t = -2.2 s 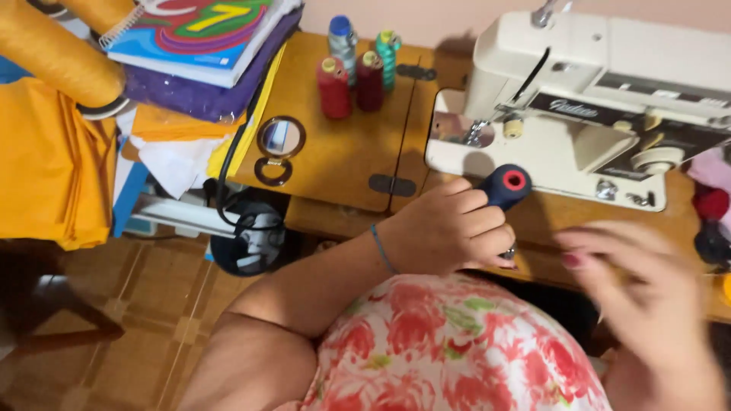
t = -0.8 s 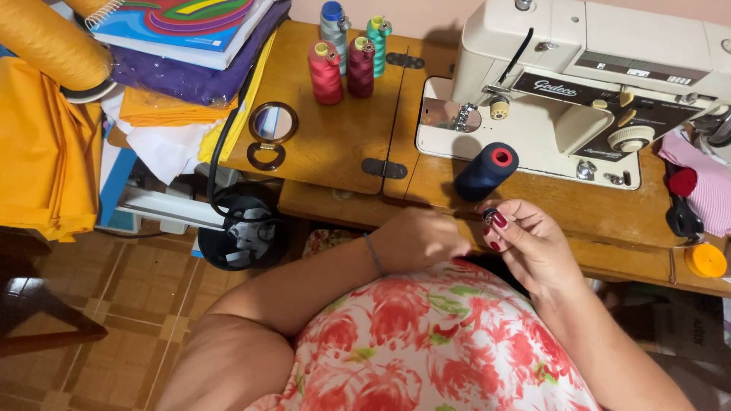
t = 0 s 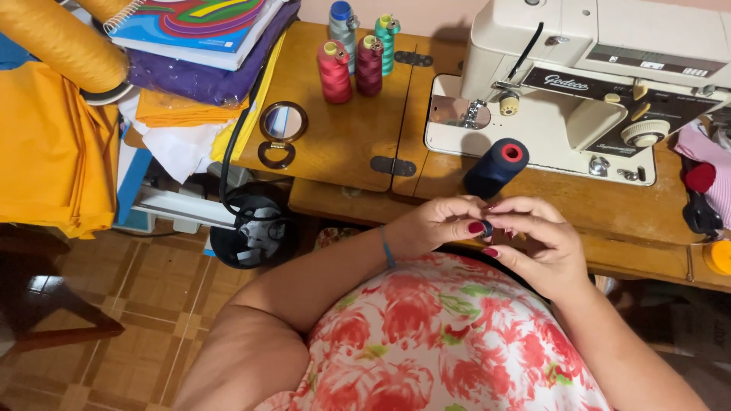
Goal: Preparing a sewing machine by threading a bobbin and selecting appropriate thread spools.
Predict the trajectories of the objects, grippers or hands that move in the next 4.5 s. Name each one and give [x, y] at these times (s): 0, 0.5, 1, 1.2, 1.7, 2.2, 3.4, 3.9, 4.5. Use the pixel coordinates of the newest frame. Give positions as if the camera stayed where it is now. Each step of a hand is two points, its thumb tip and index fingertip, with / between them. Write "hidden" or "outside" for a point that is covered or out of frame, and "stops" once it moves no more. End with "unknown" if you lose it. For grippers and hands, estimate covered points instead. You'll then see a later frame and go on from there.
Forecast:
left hand: [485, 226]/[490, 228] [474, 216]/[484, 230] [474, 227]/[467, 229] [468, 215]/[460, 223] [464, 235]/[489, 204] [479, 245]/[485, 229] [424, 323]/[425, 322] [456, 234]/[456, 233] [424, 172]/[433, 162]
right hand: [485, 248]/[491, 220] [485, 233]/[495, 220] [486, 227]/[494, 211] [475, 234]/[480, 218] [488, 242]/[497, 219] [489, 246]/[496, 228] [488, 242]/[486, 232] [498, 211]/[514, 193] [481, 197]/[510, 168]

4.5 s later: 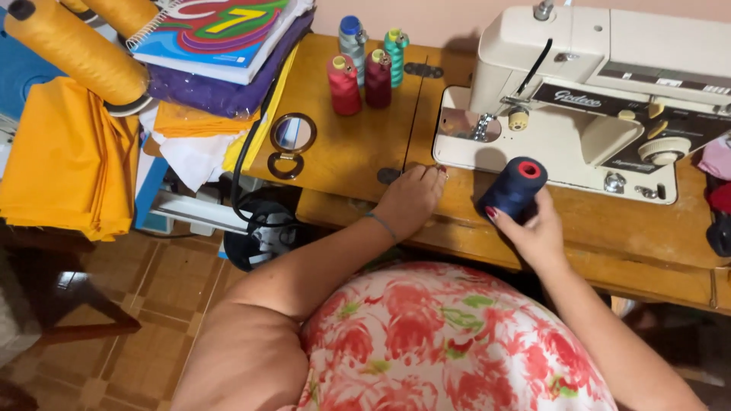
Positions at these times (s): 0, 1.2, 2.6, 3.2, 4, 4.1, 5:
navy blue thread cone: [512, 190] [615, 235] [579, 255] [530, 241] [507, 262] [497, 264] [529, 191]
left hand: [434, 186]/[443, 176] [259, 284]/[269, 265] [494, 273]/[488, 267] [486, 230]/[488, 195] [481, 246]/[519, 225] [472, 271]/[510, 221] [440, 186]/[443, 170]
right hand: [491, 213]/[522, 184] [650, 239]/[574, 223] [551, 292]/[573, 231] [525, 266]/[534, 222] [496, 259]/[496, 232] [486, 280]/[488, 237] [479, 214]/[524, 171]

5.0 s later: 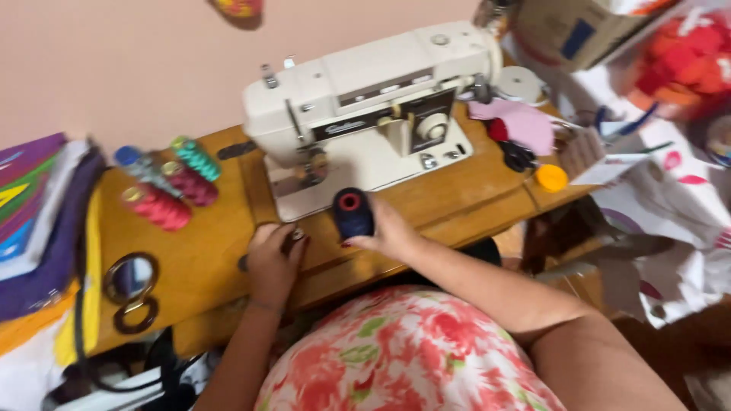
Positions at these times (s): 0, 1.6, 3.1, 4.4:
navy blue thread cone: [353, 215] [341, 225] [341, 225] [351, 214]
metal bobbin with navy thread: [297, 234] [332, 235] [349, 231] [361, 212]
left hand: [302, 239]/[295, 226] [338, 239]/[328, 226] [352, 238]/[343, 227] [365, 229]/[347, 189]
right hand: [345, 245]/[356, 191] [485, 174]/[488, 185] [365, 227]/[370, 227] [359, 218]/[356, 213]

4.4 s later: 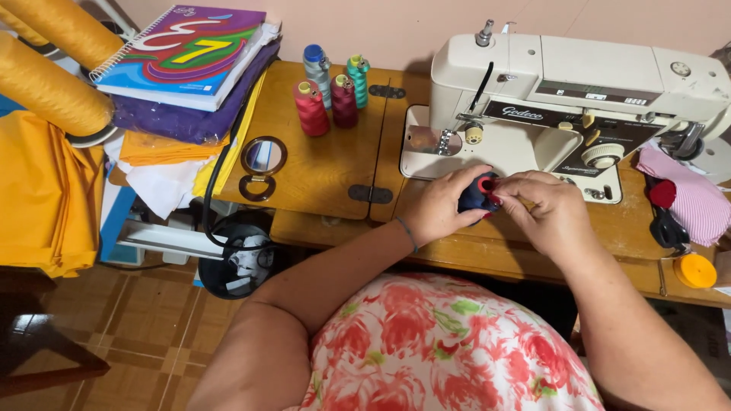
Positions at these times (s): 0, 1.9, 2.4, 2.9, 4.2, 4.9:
navy blue thread cone: [477, 194] [304, 136] stops
metal bobbin with navy thread: [493, 196] [313, 124] stops
left hand: [485, 214]/[488, 169] [346, 192]/[338, 170] [342, 187]/[338, 166] [349, 188]/[348, 175] [483, 192]/[489, 176] [484, 193]/[490, 184]

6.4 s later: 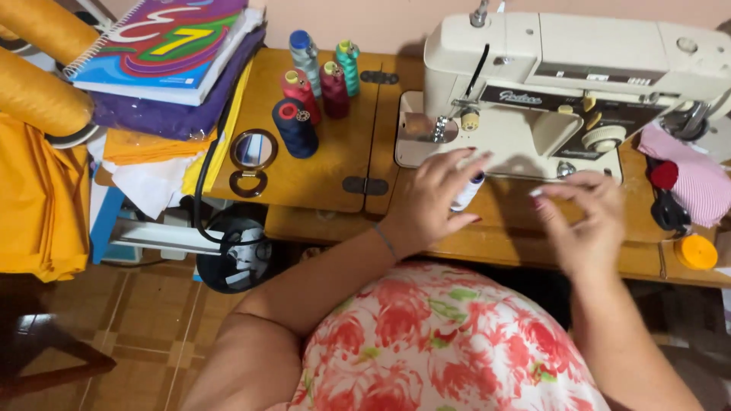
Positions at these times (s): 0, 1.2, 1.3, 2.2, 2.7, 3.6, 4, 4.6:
metal bobbin with white thread: [537, 193] [512, 201] [511, 201] [511, 201] [540, 217] [515, 234] [511, 224] [510, 228]
left hand: [478, 220]/[487, 162] [443, 184]/[449, 183] [447, 176]/[452, 174] [518, 264]/[524, 270] [496, 227]/[515, 212] [507, 235]/[506, 244] [497, 249]/[492, 250] [499, 261]/[493, 256]
right hand: [540, 202]/[547, 191] [455, 210]/[467, 174] [449, 212]/[464, 171] [519, 209]/[523, 192] [540, 224]/[542, 204] [508, 245]/[516, 224] [513, 235]/[522, 216] [513, 237]/[519, 217]

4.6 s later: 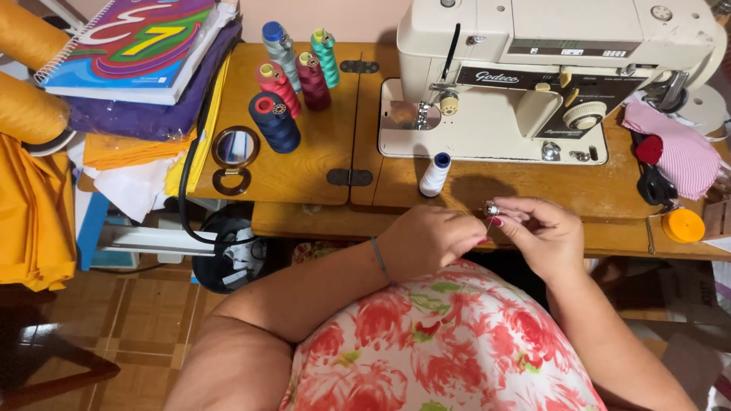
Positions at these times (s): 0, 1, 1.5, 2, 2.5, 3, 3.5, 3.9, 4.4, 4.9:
metal bobbin with white thread: [491, 210] [480, 222] [483, 240] [481, 221] [477, 232] [470, 242] [534, 223] [587, 208] [589, 230] [561, 231]
left hand: [479, 242]/[474, 238] [475, 230]/[486, 221] [485, 242]/[493, 238] [467, 246]/[462, 241] [464, 246]/[459, 244] [459, 231]/[454, 236] [463, 247]/[453, 252] [477, 240]/[465, 246] [501, 228]/[493, 239] [503, 239]/[493, 238]
right hand: [495, 218]/[501, 198] [498, 236]/[498, 218] [484, 250]/[482, 231] [484, 232]/[488, 219] [481, 238]/[481, 227] [479, 251]/[480, 235] [479, 249]/[481, 235] [593, 219]/[605, 195] [594, 244]/[596, 221] [564, 241]/[552, 228]

